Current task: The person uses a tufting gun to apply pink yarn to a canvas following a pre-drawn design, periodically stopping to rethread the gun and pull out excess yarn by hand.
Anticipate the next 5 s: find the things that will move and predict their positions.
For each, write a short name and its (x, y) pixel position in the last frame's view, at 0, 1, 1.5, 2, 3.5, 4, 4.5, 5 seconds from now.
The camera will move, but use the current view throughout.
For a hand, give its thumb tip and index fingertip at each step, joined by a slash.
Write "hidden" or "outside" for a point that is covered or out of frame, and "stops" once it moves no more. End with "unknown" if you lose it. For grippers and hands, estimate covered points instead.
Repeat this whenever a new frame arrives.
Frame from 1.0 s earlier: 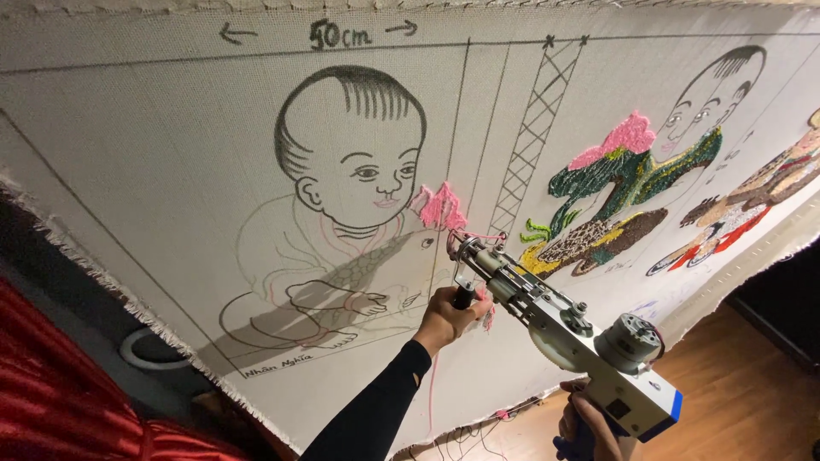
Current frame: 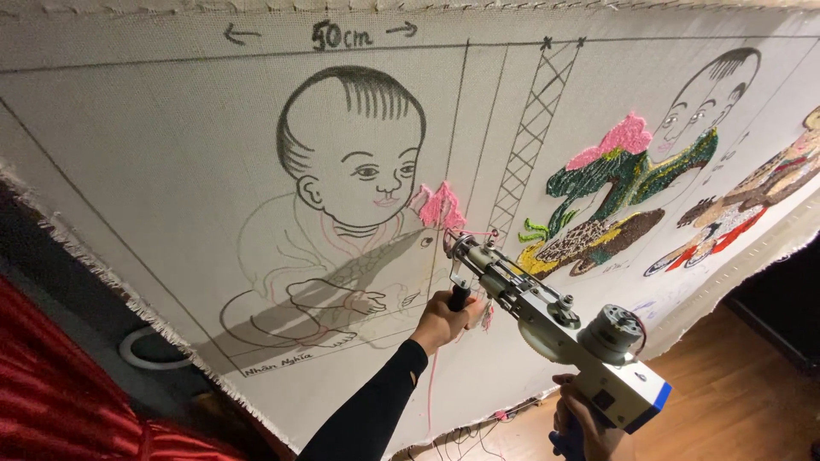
tufting gun: (564, 339) (557, 335) (555, 333) (536, 318) (524, 314) (526, 313) (528, 307) (530, 307)
pink yarn strand: (430, 384) (432, 382) (432, 379) (439, 365) (445, 360) (446, 356) stops
left hand: (480, 305)/(474, 311) (481, 311)/(470, 313) (479, 309)/(469, 309) (457, 284)/(457, 285) (451, 267)/(445, 267) (453, 265)/(447, 266) stops
right hand: (564, 392)/(559, 380) (560, 387)/(555, 377) (555, 381)/(551, 373) (528, 365)/(530, 370) unknown

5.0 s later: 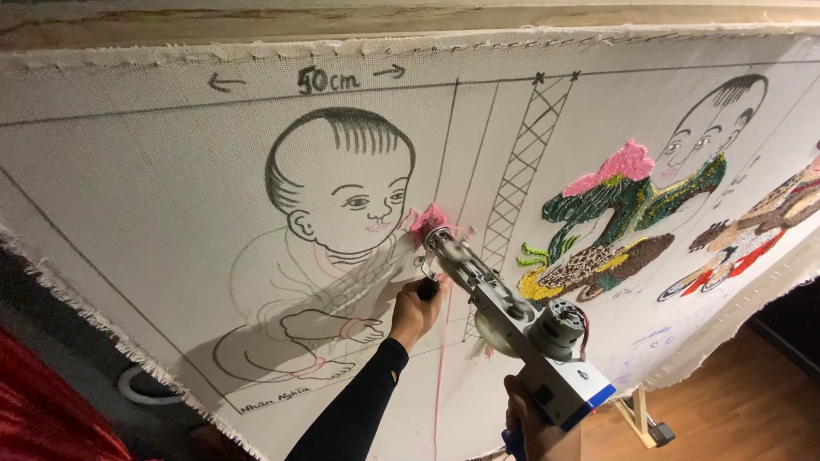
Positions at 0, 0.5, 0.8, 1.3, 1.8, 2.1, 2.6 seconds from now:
tufting gun: (521, 332) (522, 327) (521, 325) (523, 322) (522, 321) (524, 322) (548, 330)
left hand: (446, 284)/(444, 286) (448, 279)/(443, 277) (447, 277)/(440, 279) (445, 272)/(436, 276) (442, 273)/(436, 272) (446, 271)/(439, 272) (467, 287)/(466, 286)

